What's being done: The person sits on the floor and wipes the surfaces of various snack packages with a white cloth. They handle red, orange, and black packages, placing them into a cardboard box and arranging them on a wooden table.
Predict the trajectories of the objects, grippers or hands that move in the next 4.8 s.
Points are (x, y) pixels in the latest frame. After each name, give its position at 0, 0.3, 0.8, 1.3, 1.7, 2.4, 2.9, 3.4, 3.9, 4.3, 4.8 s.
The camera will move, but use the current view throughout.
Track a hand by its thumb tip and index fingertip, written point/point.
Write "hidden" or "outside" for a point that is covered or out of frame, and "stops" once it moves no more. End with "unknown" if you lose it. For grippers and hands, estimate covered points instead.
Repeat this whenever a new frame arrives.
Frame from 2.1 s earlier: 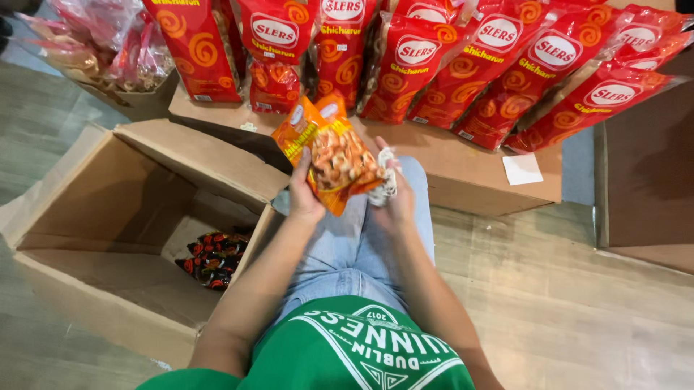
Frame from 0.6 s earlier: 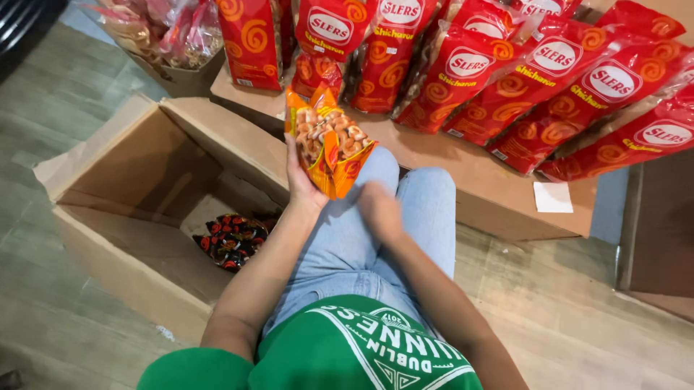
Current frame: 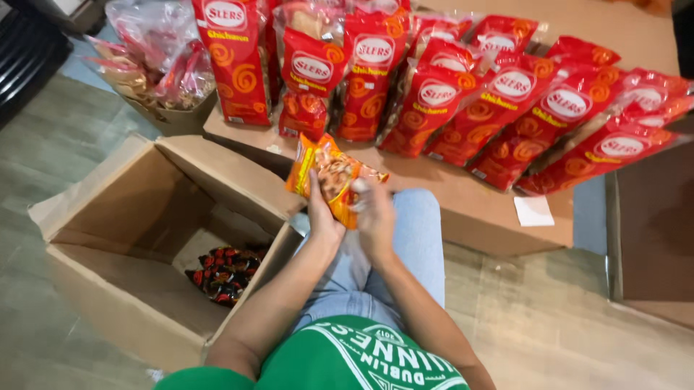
bundle of orange snack packages: (331, 179) (330, 162) (372, 185) (377, 214) (385, 181) (471, 157) (473, 131) (531, 150) (474, 171) (422, 165) (486, 184)
white cloth: (359, 190) (342, 181) (396, 125) hidden hidden hidden (414, 120) (383, 180) (385, 187) (377, 153) (377, 166)
left hand: (313, 167)/(332, 164) (357, 182)/(318, 169) (392, 204)/(363, 167) (341, 193)/(373, 179) (387, 185)/(388, 157) (429, 174)/(431, 147) (427, 144)/(416, 133) (383, 177)/(389, 176) (390, 190)/(381, 187) (384, 141)/(392, 144) (381, 171)/(390, 174)
right hand: (369, 197)/(363, 177) (352, 191)/(342, 169) (412, 154)/(400, 128) (381, 177)/(387, 145) (439, 202)/(442, 146) (466, 177)/(486, 166) (446, 162)/(465, 147) (506, 169)/(526, 169) (460, 185)/(476, 183) (395, 194)/(425, 176) (459, 212)/(476, 203)

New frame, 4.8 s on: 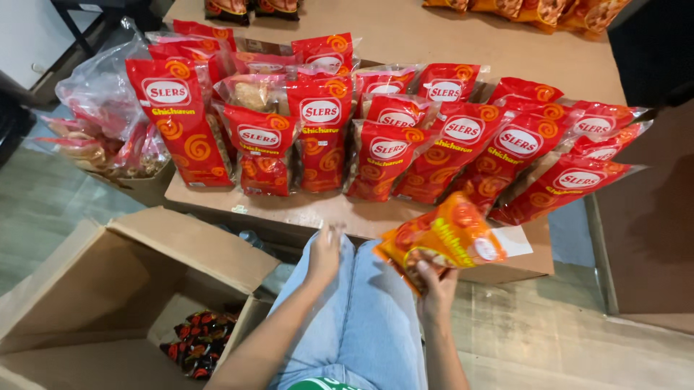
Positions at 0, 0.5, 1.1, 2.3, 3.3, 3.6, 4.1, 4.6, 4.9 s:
bundle of orange snack packages: (442, 241) (400, 221) (500, 7) outside hidden hidden hidden hidden hidden
white cloth: (333, 231) (375, 155) (440, 38) (446, 39) (194, 299) (212, 316) (215, 314) (210, 305) (215, 299)
bundle of black snack packages: (200, 342) (200, 342) (200, 342) (200, 342) (200, 342) (203, 337) (209, 334) (210, 328) (144, 309)
left hand: (338, 236)/(346, 239) (344, 235)/(352, 220) (477, 58)/(455, 33) (437, 13)/(445, 19) (159, 348)/(148, 372) (191, 346)/(164, 352) (194, 335)/(183, 337) (180, 327)/(179, 326) (114, 322)/(109, 321)
right hand: (421, 271)/(439, 256) (391, 252)/(416, 229) (482, 54)/(521, 24) (458, 21)/(436, 17) (183, 314)/(191, 303) (210, 326)/(210, 317) (209, 314)/(215, 313) (207, 309)/(209, 305) (213, 299)/(202, 300)

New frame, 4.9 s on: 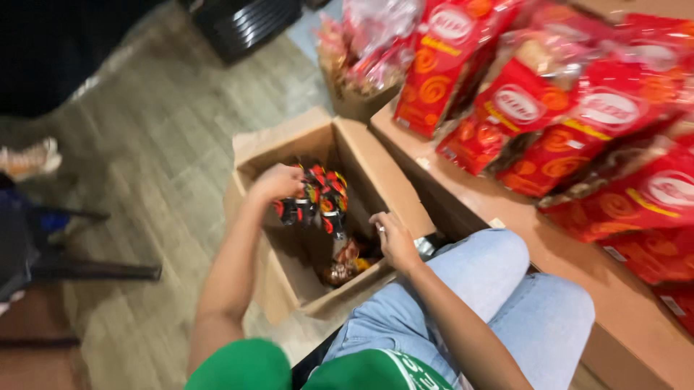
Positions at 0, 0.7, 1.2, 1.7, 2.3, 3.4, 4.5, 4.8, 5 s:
white cloth: (381, 229) (557, 303) (537, 257) hidden hidden (616, 304) (656, 336) (648, 305) (586, 293)
bundle of black snack packages: (314, 199) (530, 296) (514, 303) (525, 300) (500, 291) (519, 292) (529, 301) (523, 295) (513, 278)
left hand: (307, 197)/(303, 194) (511, 312)/(515, 308) (488, 304)/(489, 301) (490, 303)/(491, 301) (514, 288)/(505, 275) (544, 275)/(536, 246) (534, 279)/(549, 251) (563, 310)/(551, 229) (561, 280)/(545, 231)
right hand: (379, 227)/(371, 222) (586, 305)/(571, 284) (546, 255)/(541, 231) (539, 287)/(522, 265) (549, 265)/(546, 266) (611, 310)/(611, 288) (644, 323)/(648, 314) (641, 304)/(633, 287) (588, 301)/(628, 282)

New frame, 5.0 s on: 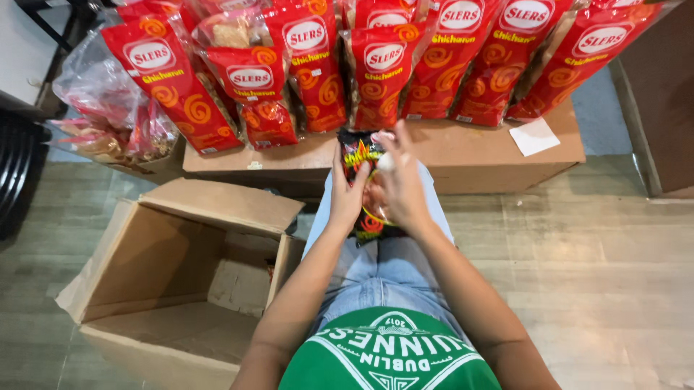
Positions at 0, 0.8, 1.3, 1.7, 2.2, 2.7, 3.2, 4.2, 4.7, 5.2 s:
white cloth: (384, 164) (392, 200) (415, 177) (436, 158) (419, 189) (409, 212) (438, 184) (391, 183) (352, 267) (353, 189)
bundle of black snack packages: (369, 190) (373, 199) (386, 213) (392, 209) (393, 229) (390, 223) (384, 214) (375, 224) (360, 212) (352, 232)
left hand: (371, 168)/(341, 144) (372, 186)/(359, 162) (389, 230)/(382, 197) (390, 236)/(381, 206) (391, 269)/(384, 218) (388, 251)/(380, 211) (379, 239)/(365, 179) (364, 252)/(366, 221) (345, 225)/(337, 211) (343, 250)/(339, 219)
right hand: (390, 167)/(394, 136) (397, 209)/(399, 187) (393, 198)/(376, 186) (432, 167)/(432, 144) (423, 194)/(421, 174) (400, 223)/(393, 211) (456, 164)/(436, 178) (393, 195)/(383, 177) (353, 256)/(346, 239) (357, 202)/(351, 184)

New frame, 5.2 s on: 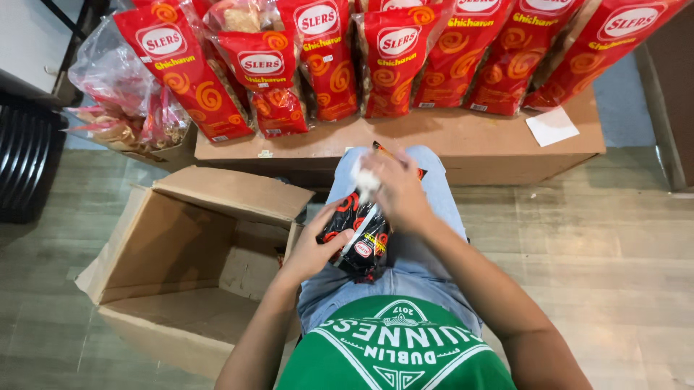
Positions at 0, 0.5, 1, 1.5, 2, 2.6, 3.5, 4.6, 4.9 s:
white cloth: (365, 179) (398, 170) (420, 175) (412, 165) (404, 156) (399, 169) (391, 191) (352, 172) (387, 155)
bundle of black snack packages: (363, 222) (357, 212) (366, 196) (360, 197) (366, 198) (357, 196) (363, 209) (350, 215) (355, 213)
left hand: (354, 240)/(351, 210) (346, 235)/(341, 214) (365, 216)/(342, 156) (392, 199)/(363, 142) (390, 190)/(360, 140) (365, 170)/(333, 136) (368, 258)/(333, 197) (341, 250)/(334, 225) (337, 248)/(329, 223)
right hand: (369, 193)/(363, 174) (399, 184)/(407, 152) (420, 183)/(422, 162) (385, 196)/(381, 169) (401, 176)/(397, 162) (379, 213)/(379, 209) (401, 202)/(400, 190) (360, 201)/(349, 181) (395, 157)/(388, 155)

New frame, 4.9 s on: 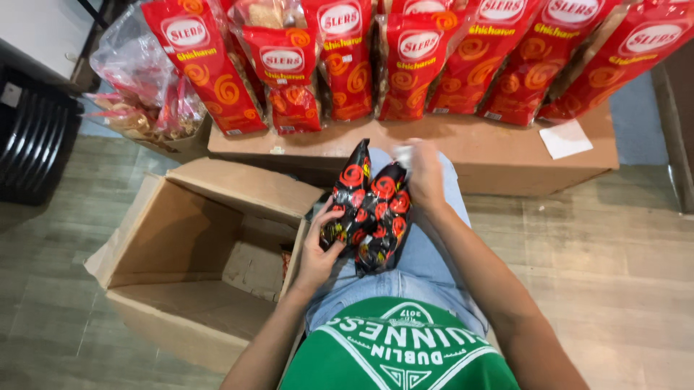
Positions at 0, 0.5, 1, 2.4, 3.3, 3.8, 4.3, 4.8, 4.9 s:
white cloth: (403, 156) (390, 170) (462, 113) (399, 149) (391, 114) (385, 92) hidden hidden hidden
bundle of black snack packages: (369, 211) (360, 207) (400, 186) (372, 198) (348, 180) (346, 128) outside outside outside
left hand: (348, 245)/(342, 220) (343, 241)/(330, 212) (370, 257)/(354, 182) (373, 210)/(337, 181) (303, 172)/(328, 167) (313, 119)/(320, 112) outside outside outside
right hand: (411, 158)/(404, 156) (392, 188)/(385, 182) (443, 141)/(454, 131) (403, 155)/(392, 159) (403, 182)/(389, 182) (396, 126)/(381, 109) (359, 23)/outside outside outside

